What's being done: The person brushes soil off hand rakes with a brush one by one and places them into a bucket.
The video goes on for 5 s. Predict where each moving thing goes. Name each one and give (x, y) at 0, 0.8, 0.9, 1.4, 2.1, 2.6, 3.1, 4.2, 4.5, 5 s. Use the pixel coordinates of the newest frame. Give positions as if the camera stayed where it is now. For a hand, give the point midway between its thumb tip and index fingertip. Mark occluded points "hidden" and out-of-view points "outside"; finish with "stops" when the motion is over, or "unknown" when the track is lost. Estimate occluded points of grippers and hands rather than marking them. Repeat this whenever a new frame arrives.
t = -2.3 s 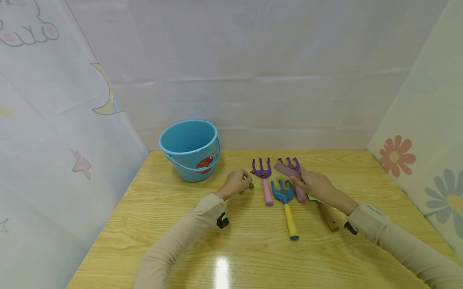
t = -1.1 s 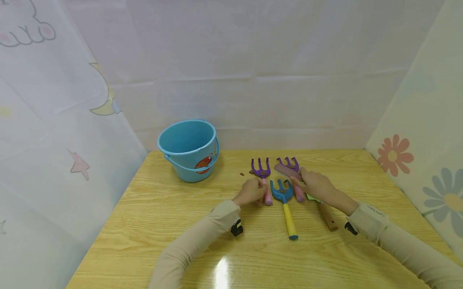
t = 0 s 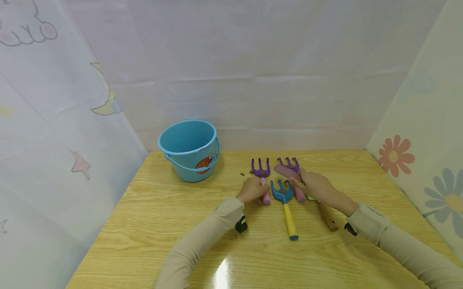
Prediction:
purple hand rake with pink handle: (263, 181) (260, 179) (260, 179) (260, 178) (256, 177) (255, 178) (251, 178) stops
mauve cleaning brush: (290, 173) (290, 174) (290, 174) (289, 174) (288, 174) (287, 174) (285, 175) (278, 175) (274, 174) (269, 176)
left hand: (271, 191) (268, 189) (268, 189) (267, 187) (264, 188) (263, 187) (259, 187) (255, 189) stops
right hand: (303, 184) (303, 184) (303, 183) (301, 183) (300, 184) (299, 184) (297, 184) (290, 184) (285, 182) (278, 182)

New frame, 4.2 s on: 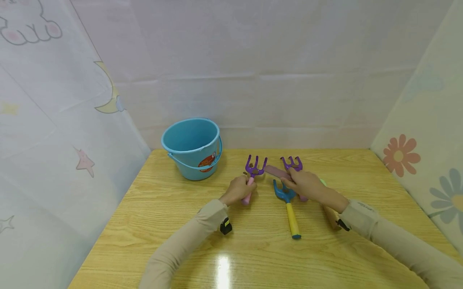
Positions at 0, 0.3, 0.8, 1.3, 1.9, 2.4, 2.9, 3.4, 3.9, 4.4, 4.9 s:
mauve cleaning brush: (281, 174) (276, 173) (271, 175) (272, 174) (273, 174) (275, 170) (274, 173) (276, 172) (278, 172) stops
right hand: (292, 183) (288, 182) (281, 181) (282, 179) (281, 179) (285, 177) (284, 178) (287, 179) (288, 178) (290, 179) (292, 181)

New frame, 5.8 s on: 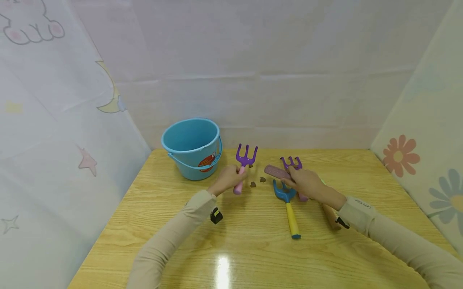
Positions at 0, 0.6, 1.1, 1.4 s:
purple hand rake with pink handle: (242, 169) (239, 161) (235, 150) (228, 142)
left hand: (249, 178) (247, 169) (241, 158) (235, 151)

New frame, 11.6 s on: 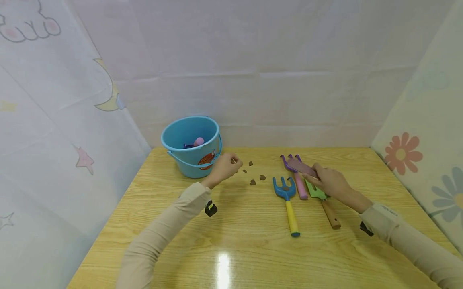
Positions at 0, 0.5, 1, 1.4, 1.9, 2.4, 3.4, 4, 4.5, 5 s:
left hand: (245, 164) (256, 174) (264, 184) (269, 191) (277, 199) (286, 206) (295, 211) (295, 212) (293, 210) (291, 207)

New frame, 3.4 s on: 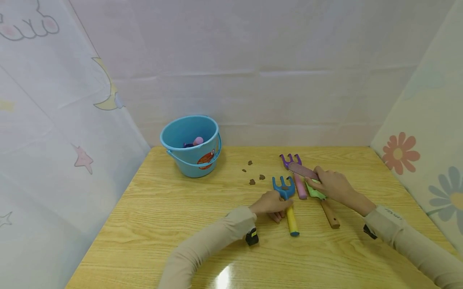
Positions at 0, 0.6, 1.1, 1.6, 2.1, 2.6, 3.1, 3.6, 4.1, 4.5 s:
mauve cleaning brush: (305, 172) (305, 172) (304, 172) (303, 172) (303, 172) (302, 171) (299, 172) (296, 171) (293, 172) (290, 174)
blue hand rake with yellow handle: (288, 205) (288, 205) (286, 203) (284, 200) (281, 199) (281, 198) (278, 195) (275, 192) stops
left hand: (294, 210) (294, 211) (292, 209) (290, 206) (289, 204) (288, 202) (286, 197) (283, 195) stops
right hand: (317, 181) (318, 181) (317, 181) (316, 182) (315, 182) (314, 182) (312, 182) (308, 181) (306, 182) (303, 183)

